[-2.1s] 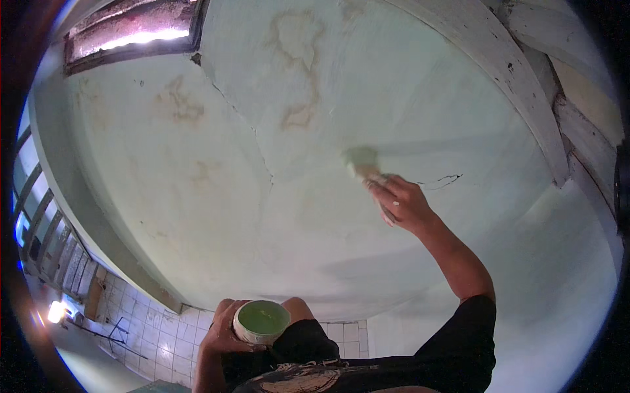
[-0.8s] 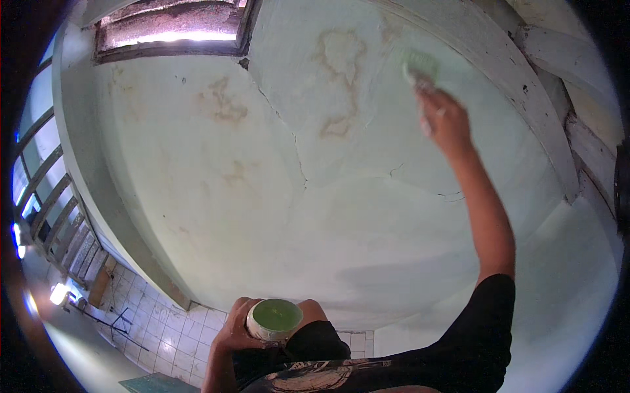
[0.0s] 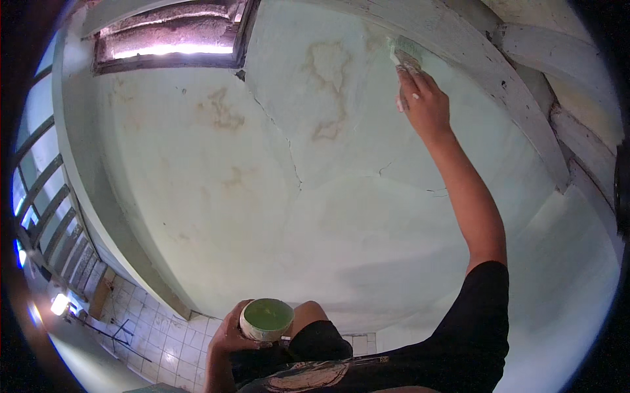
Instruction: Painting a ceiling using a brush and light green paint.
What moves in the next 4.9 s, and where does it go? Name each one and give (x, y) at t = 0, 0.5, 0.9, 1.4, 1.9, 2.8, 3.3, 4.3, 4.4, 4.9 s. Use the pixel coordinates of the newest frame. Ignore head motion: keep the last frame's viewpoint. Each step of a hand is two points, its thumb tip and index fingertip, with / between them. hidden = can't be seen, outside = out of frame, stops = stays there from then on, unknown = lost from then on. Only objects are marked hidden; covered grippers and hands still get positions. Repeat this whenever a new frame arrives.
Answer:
paintbrush with red-tipped handle: (406, 69) (384, 123) (358, 172) (372, 143) (387, 112) (434, 95) (384, 189) (384, 136) (406, 79) (353, 173)
white plastic paint container: (267, 319) (262, 317) (274, 319) (280, 312) (284, 314) (291, 307) (274, 307) (262, 330) (262, 331) (251, 331)
left hand: (268, 346)/(256, 303) (264, 343)/(253, 298) (273, 345)/(265, 300) (281, 338)/(272, 292) (283, 340)/(277, 295) (287, 331)/(284, 288) (272, 335)/(265, 287) (261, 353)/(255, 315) (262, 355)/(255, 316) (253, 360)/(244, 310)
right hand: (404, 89)/(402, 70) (394, 143)/(383, 123) (362, 192)/(352, 179) (411, 62)/(415, 54) (387, 116)/(386, 108) (430, 110)/(430, 94) (389, 201)/(383, 191) (386, 141)/(386, 134) (408, 84)/(408, 75) (357, 191)/(349, 182)

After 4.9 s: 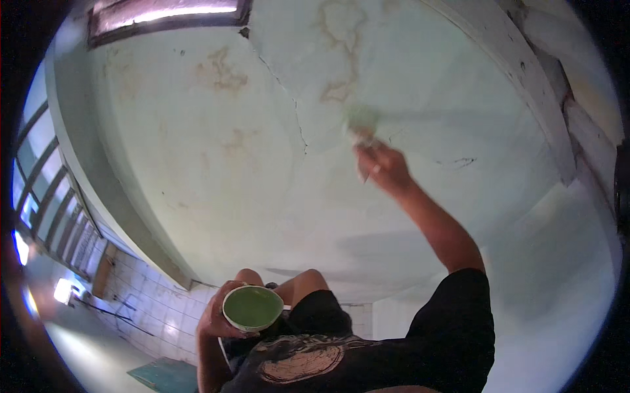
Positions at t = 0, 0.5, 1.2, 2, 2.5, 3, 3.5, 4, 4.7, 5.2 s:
paintbrush with red-tipped handle: (362, 140) (334, 280) (321, 282) (298, 295) (300, 285) (354, 264) (350, 275) (296, 279) (276, 280) (280, 282)
white plastic paint container: (253, 309) (252, 296) (262, 286) (253, 300) (263, 298) (283, 259) (272, 262) (270, 272) (260, 273) (262, 274)
left hand: (256, 339)/(245, 286) (261, 326)/(250, 283) (270, 316)/(255, 274) (264, 326)/(250, 289) (274, 316)/(263, 285) (285, 276)/(251, 232) (277, 277)/(239, 238) (269, 285)/(255, 249) (266, 287)/(242, 250) (267, 284)/(248, 251)
right hand: (366, 160)/(359, 150) (349, 286)/(341, 282) (334, 284)/(328, 283) (312, 296)/(302, 296) (313, 288)/(310, 289) (367, 274)/(363, 270) (373, 295)/(371, 269) (302, 283)/(293, 275) (283, 284)/(273, 278) (284, 287)/(273, 278)

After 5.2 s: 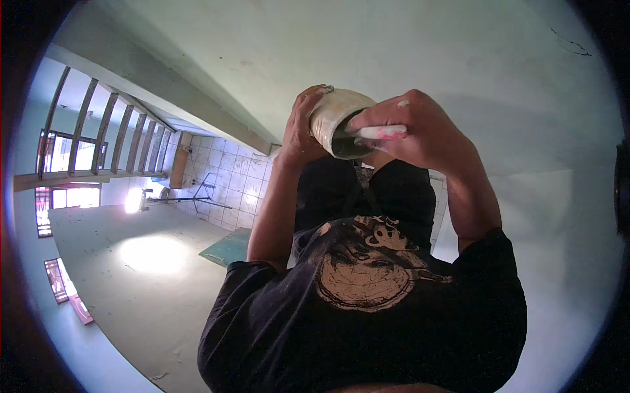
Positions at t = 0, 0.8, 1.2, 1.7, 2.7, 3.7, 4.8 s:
paintbrush with red-tipped handle: (368, 133) (455, 122) (438, 132) (426, 136) (434, 175) (396, 167) (426, 171)
white plastic paint container: (343, 123) (384, 130) (381, 130) (356, 134) (385, 162) (339, 164) (359, 153)
left hand: (349, 138)/(323, 90) (378, 162)/(373, 99) (378, 155)/(372, 98) (361, 162)/(353, 108) (376, 184)/(375, 130) (345, 178)/(330, 135) (367, 172)/(355, 124)
right hand: (372, 141)/(358, 126) (477, 140)/(485, 118) (463, 153)/(469, 135) (438, 156)/(443, 139) (435, 189)/(439, 170) (396, 181)/(397, 166) (422, 190)/(424, 174)

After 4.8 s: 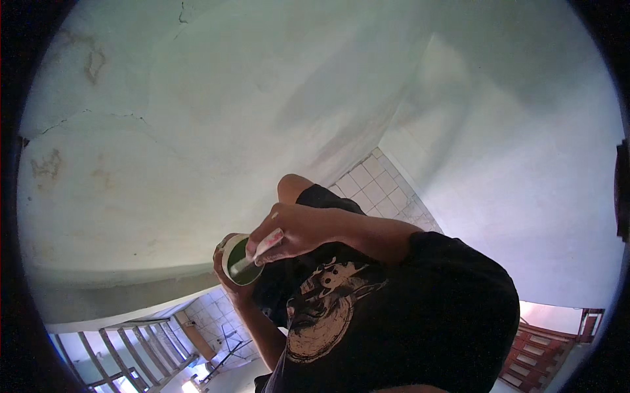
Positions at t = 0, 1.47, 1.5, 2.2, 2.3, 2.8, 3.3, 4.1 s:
paintbrush with red-tipped handle: (253, 255) (264, 193) (263, 193) (118, 6) hidden hidden hidden hidden
white plastic paint container: (242, 259) (245, 234) (243, 234) (141, 157) (142, 154) (150, 172) (160, 171) hidden
left hand: (263, 262)/(219, 249) (265, 251)/(227, 220) (265, 250)/(226, 218) (166, 183)/(131, 156) (165, 182)/(131, 152) (174, 193)/(138, 169) (182, 191)/(147, 170) unknown
right hand: (265, 268)/(253, 260) (274, 180)/(263, 178) (271, 182)/(260, 178) outside unknown

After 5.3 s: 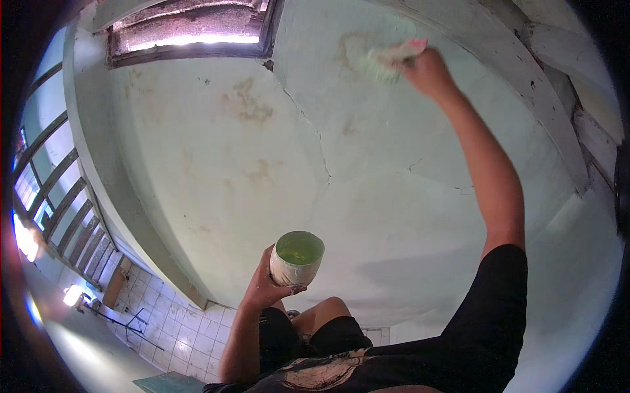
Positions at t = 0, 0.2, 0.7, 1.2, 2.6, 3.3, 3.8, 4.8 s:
paintbrush with red-tipped handle: (391, 58) (401, 40) (394, 52) (402, 45) (395, 60) (387, 59) (391, 29) (354, 136)
white plastic paint container: (296, 259) (296, 258) (292, 259) (304, 268) (308, 270) (305, 270) stops
left hand: (306, 288)/(284, 245) (306, 287)/(283, 244) (300, 289)/(280, 245) (309, 296)/(292, 252) (311, 298)/(294, 254) (309, 299)/(290, 253) (311, 299)/(294, 254) (306, 302)/(290, 258)
right hand: (394, 63)/(396, 53) (406, 55)/(399, 36) (404, 61)/(398, 47) (410, 59)/(403, 43) (397, 73)/(391, 58) (390, 75)/(382, 64) (390, 44)/(392, 29) (359, 137)/(358, 131)

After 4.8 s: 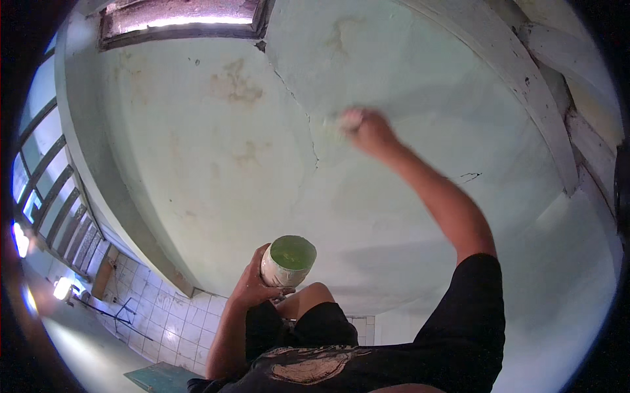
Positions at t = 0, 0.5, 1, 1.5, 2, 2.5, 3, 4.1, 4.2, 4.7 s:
paintbrush with red-tipped handle: (341, 124) (322, 154) (338, 150) (400, 26) (398, 45) (386, 72) (368, 142) (376, 33) (381, 29) (394, 39)
white plastic paint container: (287, 261) (290, 262) (283, 262) (286, 260) (278, 258) (273, 258) (280, 259) stops
left hand: (290, 291)/(274, 246) (295, 291)/(277, 247) (289, 293)/(268, 247) (291, 288)/(273, 243) (285, 287)/(266, 242) (280, 283)/(262, 242) (282, 288)/(270, 244) (286, 291)/(271, 246) (286, 290)/(271, 246) (283, 287)/(271, 241)
right hand: (345, 125)/(344, 119) (326, 153)/(326, 149) (338, 159)/(334, 155) (403, 42)/(400, 25) (398, 66)/(400, 41) (388, 91)/(388, 72) (372, 156)/(366, 144) (375, 46)/(375, 37) (380, 40)/(381, 33) (391, 43)/(395, 34)

